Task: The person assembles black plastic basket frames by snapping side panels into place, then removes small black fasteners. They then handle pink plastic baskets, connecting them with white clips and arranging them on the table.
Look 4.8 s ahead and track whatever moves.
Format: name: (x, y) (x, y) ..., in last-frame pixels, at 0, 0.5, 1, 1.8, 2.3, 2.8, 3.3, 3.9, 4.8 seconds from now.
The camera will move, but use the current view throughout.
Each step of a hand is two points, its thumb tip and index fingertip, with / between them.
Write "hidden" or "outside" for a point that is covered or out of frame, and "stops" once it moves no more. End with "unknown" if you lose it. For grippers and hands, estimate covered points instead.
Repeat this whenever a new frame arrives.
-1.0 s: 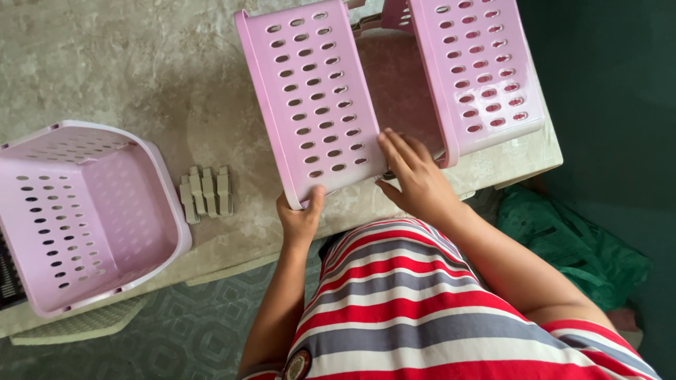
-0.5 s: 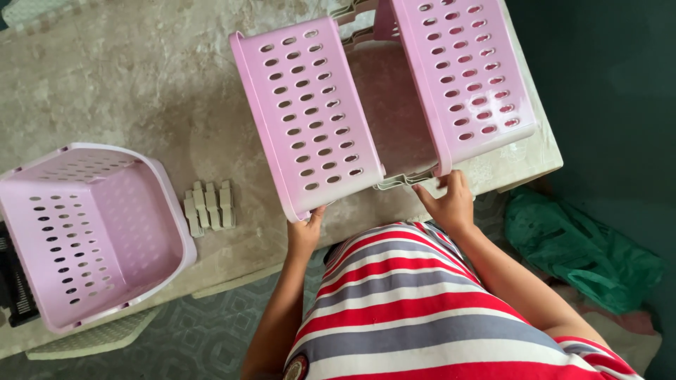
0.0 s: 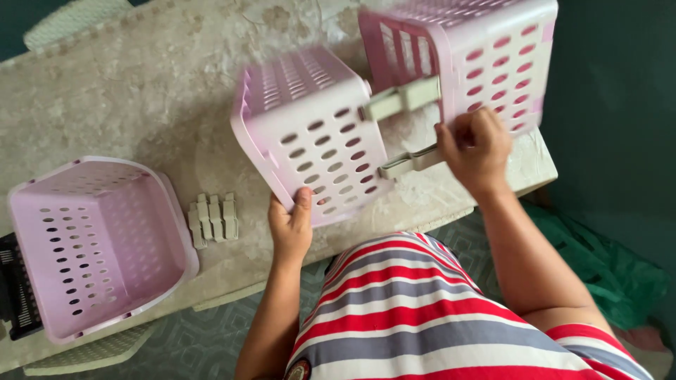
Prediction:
pink plastic basket: (312, 142) (287, 157) (298, 152) (280, 150) (268, 148) (248, 160) (251, 156) (240, 177) (212, 161)
pink plastic basket with clips: (465, 65) (454, 105) (452, 89) (446, 79) (429, 90) (417, 93) (417, 87) (415, 91) (296, 139)
white plastic clip: (410, 161) (381, 154) hidden hidden (364, 144) stops
left hand: (305, 192)/(302, 186) (253, 172)/(250, 151) (343, 210)/(335, 186) (334, 200)/(326, 174) (324, 203)/(314, 174) (345, 214)/(330, 200) (337, 209)/(329, 197) (319, 219)/(314, 211) (298, 219)/(280, 192)
right hand: (442, 127)/(460, 134) (407, 100)/(427, 82) (346, 170)/(373, 150) (361, 128)/(345, 105) (370, 196)/(364, 190) (345, 191)/(338, 181) (343, 189)/(331, 173) (321, 158)/(314, 142) (291, 164)/(295, 155)

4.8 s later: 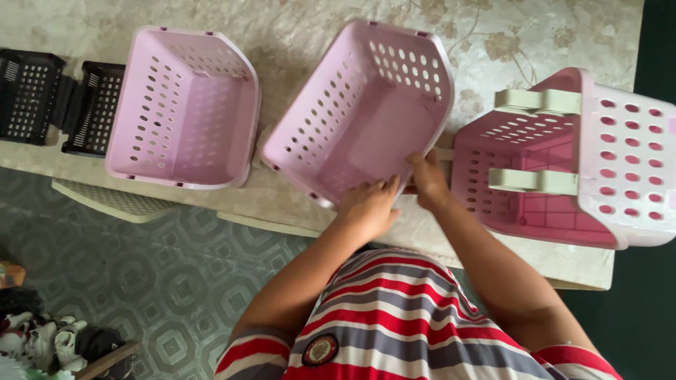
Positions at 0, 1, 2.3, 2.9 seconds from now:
pink plastic basket: (361, 114) (324, 135) (356, 173) (356, 173)
pink plastic basket with clips: (570, 160) (570, 160) (652, 235) (582, 232)
white plastic clip: (533, 182) (533, 182) (478, 197) (377, 210)
left hand: (394, 210)/(394, 177) (362, 237)/(367, 200) (486, 215)/(477, 194) (391, 204)/(377, 203)
right hand: (411, 158)/(415, 150) (435, 229)/(436, 205) (568, 256)/(587, 217) (638, 287)/(663, 274)

